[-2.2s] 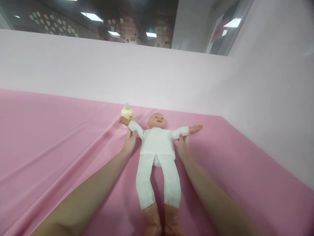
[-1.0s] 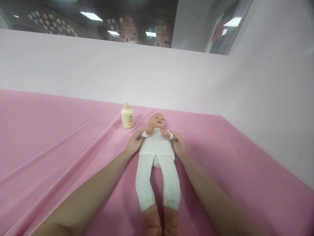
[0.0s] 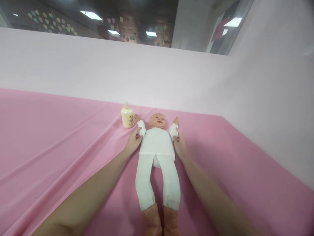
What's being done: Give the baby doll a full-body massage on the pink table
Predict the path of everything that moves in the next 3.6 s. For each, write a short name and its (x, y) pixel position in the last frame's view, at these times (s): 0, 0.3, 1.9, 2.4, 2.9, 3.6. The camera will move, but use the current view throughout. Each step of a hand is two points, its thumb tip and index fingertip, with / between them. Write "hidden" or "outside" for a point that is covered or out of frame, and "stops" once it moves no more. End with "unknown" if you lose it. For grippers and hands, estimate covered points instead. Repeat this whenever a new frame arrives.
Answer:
left hand: (143, 136)/(142, 128) (143, 137)/(143, 128) (142, 136)/(140, 138) (141, 138)/(138, 136) (144, 136)/(141, 133) (146, 138)/(146, 136)
right hand: (175, 136)/(176, 129) (175, 136)/(175, 130) (176, 138)/(178, 140) (174, 137)/(173, 134) (174, 137)/(175, 135) (174, 135)/(176, 128)

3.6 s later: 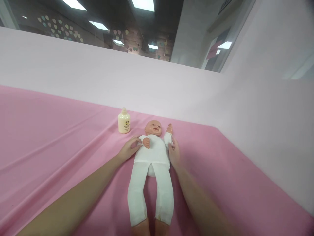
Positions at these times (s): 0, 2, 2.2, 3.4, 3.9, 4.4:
left hand: (141, 145)/(141, 143) (139, 142)/(140, 140) (138, 141)/(137, 135) (138, 142)/(137, 133) (137, 143)/(138, 137) unknown

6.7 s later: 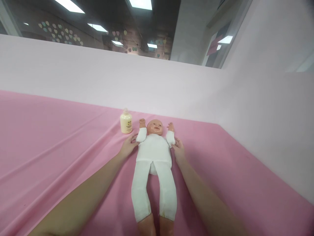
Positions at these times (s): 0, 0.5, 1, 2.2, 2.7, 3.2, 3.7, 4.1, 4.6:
left hand: (140, 142)/(140, 134) (140, 142)/(138, 141) (141, 141)/(138, 139) (140, 141)/(139, 134) (140, 141)/(140, 135) (140, 142)/(138, 133) (136, 144)/(139, 141) (142, 144)/(143, 138) (140, 141)/(139, 136)

